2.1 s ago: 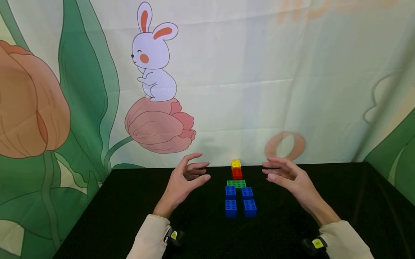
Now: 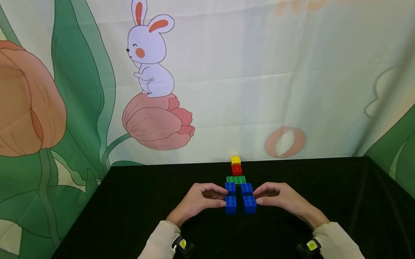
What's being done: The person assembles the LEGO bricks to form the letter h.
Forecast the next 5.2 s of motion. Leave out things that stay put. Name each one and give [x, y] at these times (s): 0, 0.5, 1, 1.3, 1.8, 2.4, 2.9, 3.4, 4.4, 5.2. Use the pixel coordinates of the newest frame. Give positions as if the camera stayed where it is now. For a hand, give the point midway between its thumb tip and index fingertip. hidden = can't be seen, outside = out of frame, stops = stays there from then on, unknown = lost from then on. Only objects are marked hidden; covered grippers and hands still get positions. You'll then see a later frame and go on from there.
long blue LEGO brick: [250, 204] [250, 204] [250, 203] [250, 200] [246, 193] [238, 191] [232, 191] [232, 194] stops
right hand: [252, 189] [251, 192] [251, 191] [250, 189] [247, 183] [241, 181] [234, 180] [235, 182] stops

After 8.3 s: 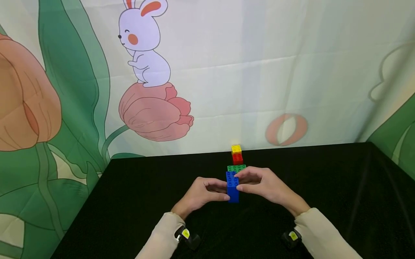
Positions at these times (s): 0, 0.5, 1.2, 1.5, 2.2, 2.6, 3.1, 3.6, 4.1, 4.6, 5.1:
long blue LEGO brick: [233, 197] [233, 197] [233, 196] [233, 196] [232, 197] [232, 197] [232, 197] [232, 195] [228, 190] [224, 185] [220, 182]
long blue LEGO brick: [233, 186] [233, 186] [232, 186] [232, 185] [232, 186] [232, 186] [231, 186] [231, 183] [228, 178] [223, 173] [219, 171]
left hand: [226, 185] [226, 185] [226, 185] [226, 186] [227, 185] [227, 185] [226, 185] [226, 183] [222, 178] [218, 175] [215, 173]
right hand: [234, 176] [234, 177] [234, 178] [234, 178] [234, 179] [234, 179] [232, 177] [235, 173] [243, 166] [246, 165] [247, 165]

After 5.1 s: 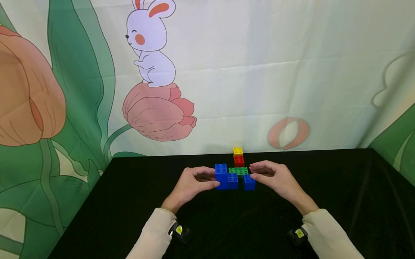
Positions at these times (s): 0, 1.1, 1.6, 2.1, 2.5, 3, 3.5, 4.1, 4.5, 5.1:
long blue LEGO brick: [222, 183] [213, 179] [210, 178] stops
long blue LEGO brick: [221, 172] [212, 169] [209, 168] stops
left hand: [216, 174] [209, 170] [206, 169] [205, 169] [204, 169] [204, 167] [204, 162] [204, 156] [214, 154] [227, 160]

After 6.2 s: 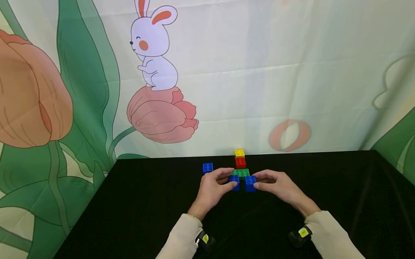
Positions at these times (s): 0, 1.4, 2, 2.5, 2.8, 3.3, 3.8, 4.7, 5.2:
square blue LEGO brick: [234, 183] [236, 183] [237, 181] [237, 177] [241, 173] [247, 172] [250, 173] stops
left hand: [232, 172] [232, 176] [233, 174] [234, 169] [237, 165] [242, 164] [245, 165] stops

